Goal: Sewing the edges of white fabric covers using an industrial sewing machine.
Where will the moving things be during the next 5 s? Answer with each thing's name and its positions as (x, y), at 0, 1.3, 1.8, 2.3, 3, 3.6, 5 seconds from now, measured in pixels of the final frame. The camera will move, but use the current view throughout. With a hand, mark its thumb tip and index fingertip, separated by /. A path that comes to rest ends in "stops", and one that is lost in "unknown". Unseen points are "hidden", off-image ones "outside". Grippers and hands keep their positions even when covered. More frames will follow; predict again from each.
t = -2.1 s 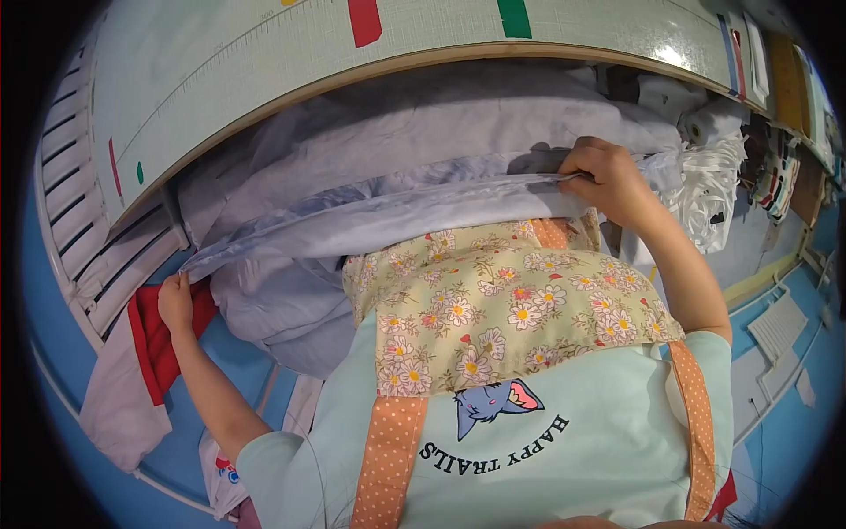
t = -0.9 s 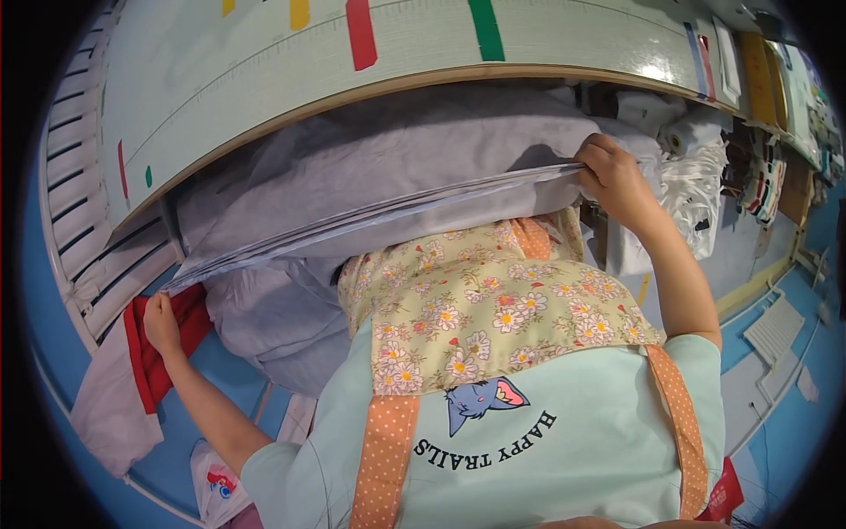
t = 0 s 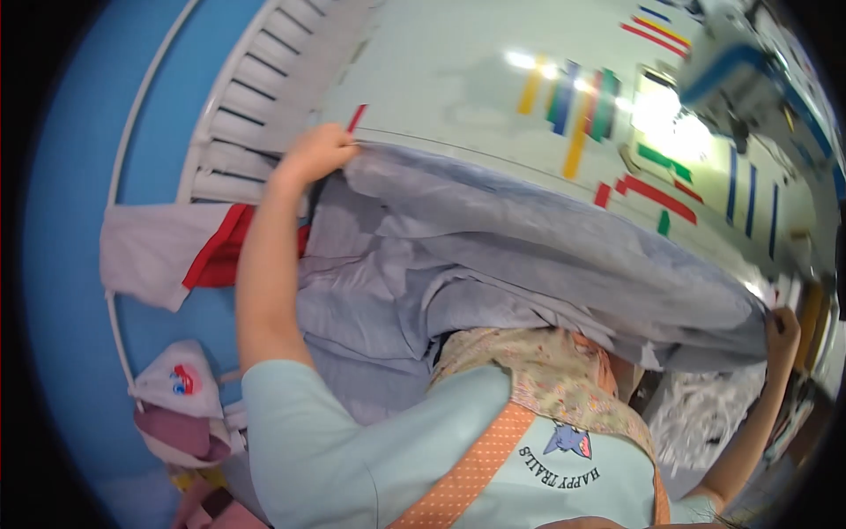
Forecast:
pale lavender-white fabric cover: (509, 251) (591, 263) (580, 257) (547, 199) (622, 228) (633, 233) (596, 224)
left hand: (350, 153)/(336, 157) (323, 143)/(316, 150) (317, 144)/(311, 151) (410, 106)/(409, 80) (624, 156)/(628, 152) (634, 158)/(635, 152) (645, 163)/(645, 152)
right hand: (774, 318)/(776, 322) (756, 316)/(758, 312) (756, 312)/(758, 307) (677, 177)/(679, 171) (649, 162)/(655, 161) (801, 342)/(806, 336) (662, 246)/(664, 210)

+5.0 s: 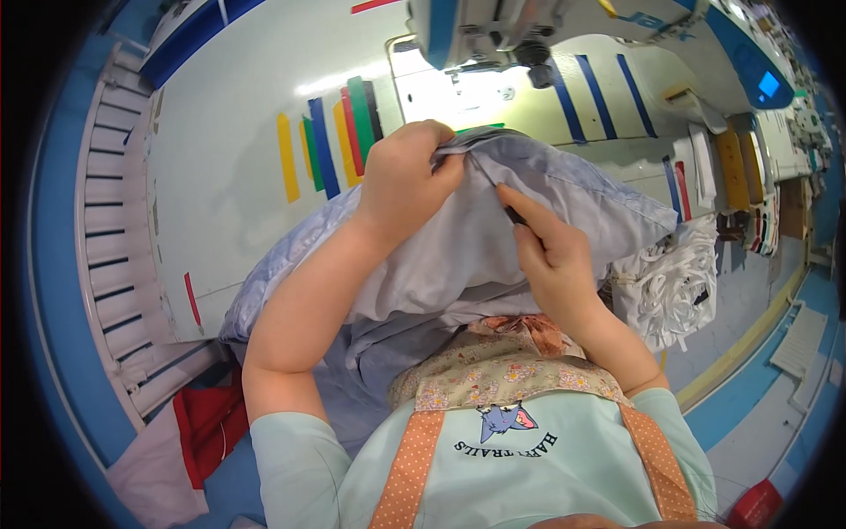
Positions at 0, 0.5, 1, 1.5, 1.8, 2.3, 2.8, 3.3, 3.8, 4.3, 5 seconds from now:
pale lavender-white fabric cover: (436, 258) (492, 245) (469, 251) (445, 258) (442, 254) (445, 259) (441, 266) (434, 265) (433, 270) (434, 263) (430, 261)
small dark-handled snips: (502, 198) (694, 222) hidden hidden hidden hidden hidden hidden hidden hidden hidden
left hand: (453, 152)/(447, 138) (449, 163)/(446, 152) (450, 167)/(449, 153) (457, 166)/(459, 158) (466, 165)/(461, 149) (458, 169)/(464, 159) (457, 176)/(468, 167) (446, 196)/(463, 189) (458, 198)/(446, 193) (452, 189)/(445, 183) (446, 158)/(435, 155)
right hand: (524, 228)/(504, 189) (700, 234)/(701, 197) (707, 177)/(713, 164) (515, 184)/(514, 160) (524, 191)/(522, 160) (572, 229)/(587, 210) (591, 253)/(584, 228) (521, 210)/(509, 176) (523, 198)/(527, 178) (528, 184)/(537, 172) (526, 157)/(528, 156)

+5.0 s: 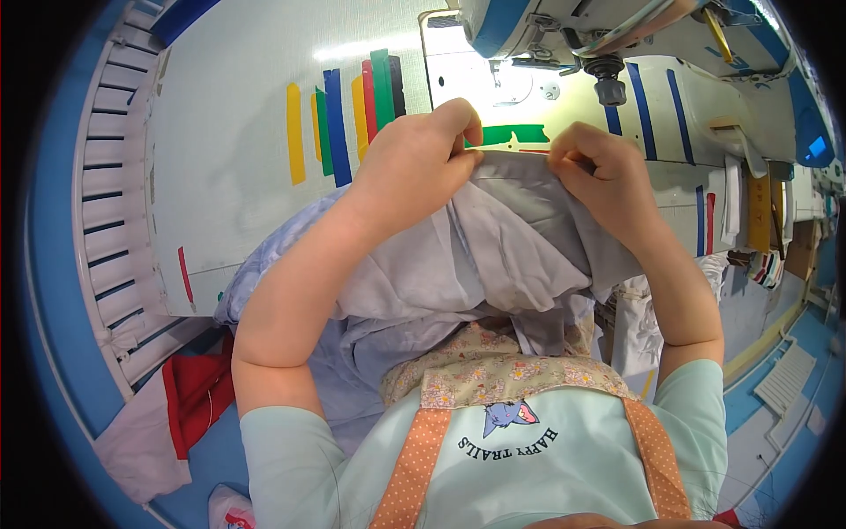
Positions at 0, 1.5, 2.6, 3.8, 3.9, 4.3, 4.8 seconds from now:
pale lavender-white fabric cover: (443, 264) (453, 221) (436, 247) (399, 312) (397, 326) (393, 332) (397, 327)
left hand: (475, 154)/(462, 149) (474, 78)/(455, 65) (474, 116)/(463, 113) (488, 353)/(480, 345) (485, 353)/(478, 346) (478, 351)/(476, 341) (478, 357)/(472, 347)
right hand: (560, 165)/(563, 164) (582, 122)/(576, 115) (560, 127)/(543, 116) (614, 325)/(615, 314) (582, 328)/(581, 312) (527, 348)/(523, 333) (529, 352)/(532, 340)

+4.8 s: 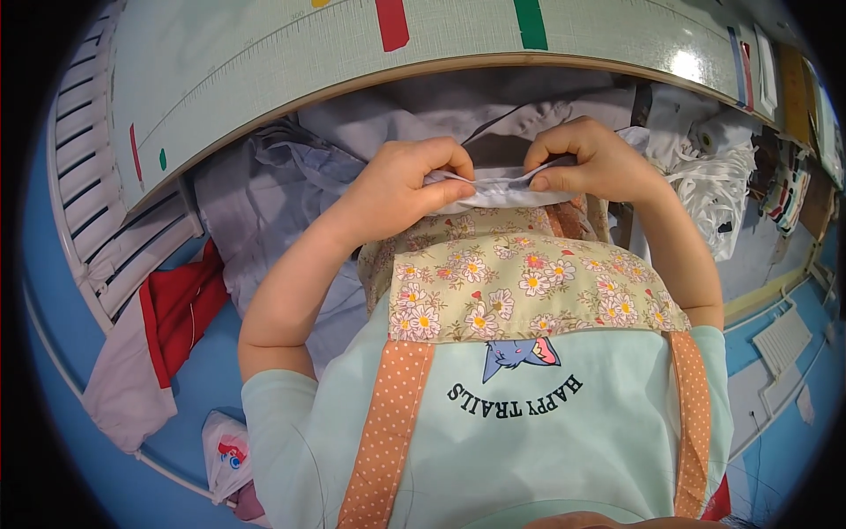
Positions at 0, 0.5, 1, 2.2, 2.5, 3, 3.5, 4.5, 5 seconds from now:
pale lavender-white fabric cover: (357, 152) (356, 141) (347, 139) (445, 56) (444, 33) (449, 21) (447, 19) (445, 12) (443, 19)
left hand: (467, 190)/(459, 178) (458, 213)/(444, 202) (456, 194)/(436, 190) outside outside outside outside stops
right hand: (537, 191)/(540, 177) (569, 201)/(575, 191) (563, 185)/(581, 177) outside outside outside outside outside outside

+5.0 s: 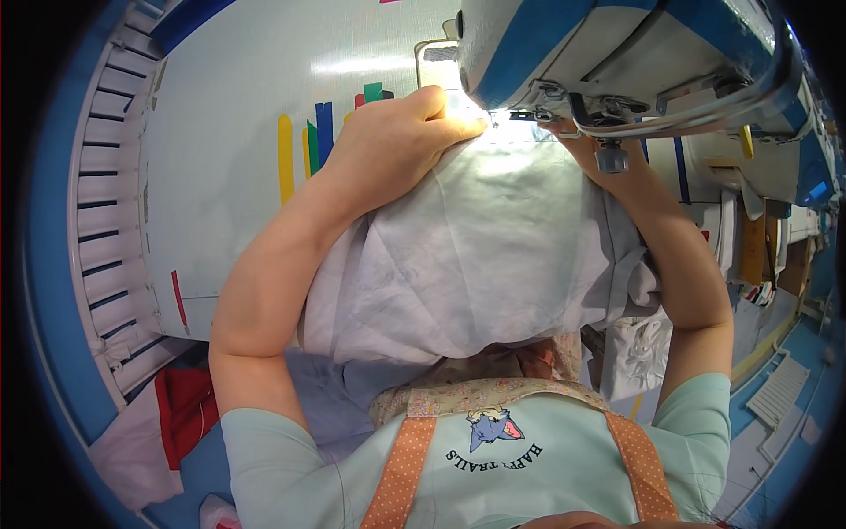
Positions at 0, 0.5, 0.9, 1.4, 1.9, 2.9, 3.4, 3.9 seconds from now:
pale lavender-white fabric cover: (456, 264) (458, 261) (455, 259) (459, 265) (464, 271) (268, 429) (320, 481) (316, 485)
left hand: (448, 138)/(476, 134) (444, 131)/(475, 126) (440, 123)/(467, 117) (452, 113)/(475, 108) (450, 108)/(449, 106) (334, 477)/(317, 463) (258, 456)/(237, 454) (264, 456)/(252, 448)
right hand: (540, 135)/(543, 102) (549, 130)/(554, 93) (553, 136)/(554, 106) (556, 121)/(573, 107) (576, 95)/(589, 82) (369, 460)/(302, 463) unknown

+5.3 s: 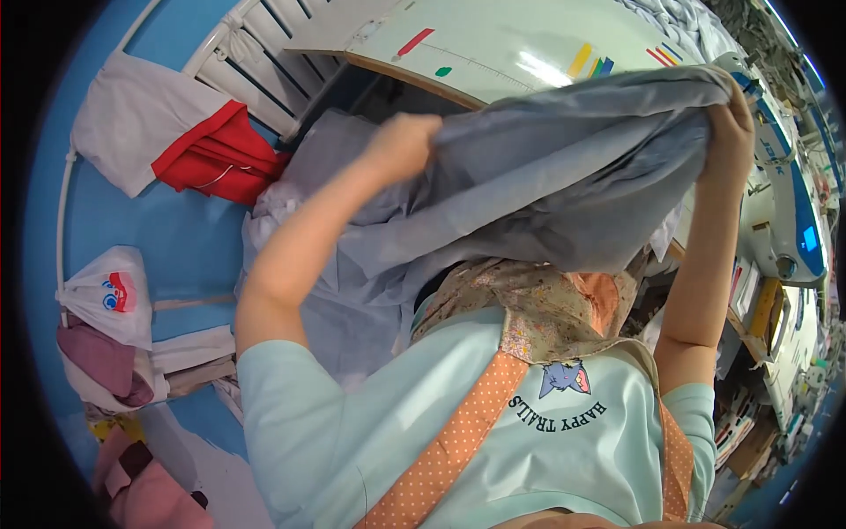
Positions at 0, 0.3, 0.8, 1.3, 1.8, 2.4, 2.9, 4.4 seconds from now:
pale lavender-white fabric cover: (509, 185) (495, 199) (527, 190) (549, 54) (587, 74) (580, 60) (602, 68) (569, 125)
left hand: (435, 147)/(443, 132) (592, 81)/(608, 35) (404, 228)/(411, 222) outside (600, 74)/(610, 58) (512, 62)/(504, 56) (604, 102)/(623, 91) (604, 262)/(621, 259)
right hand: (697, 88)/(691, 61) (571, 89)/(572, 58) (591, 154)/(579, 143) (667, 92)/(674, 76) (659, 170)/(671, 153) (630, 196)/(647, 176) (604, 211)/(620, 193) (622, 278)/(633, 250)

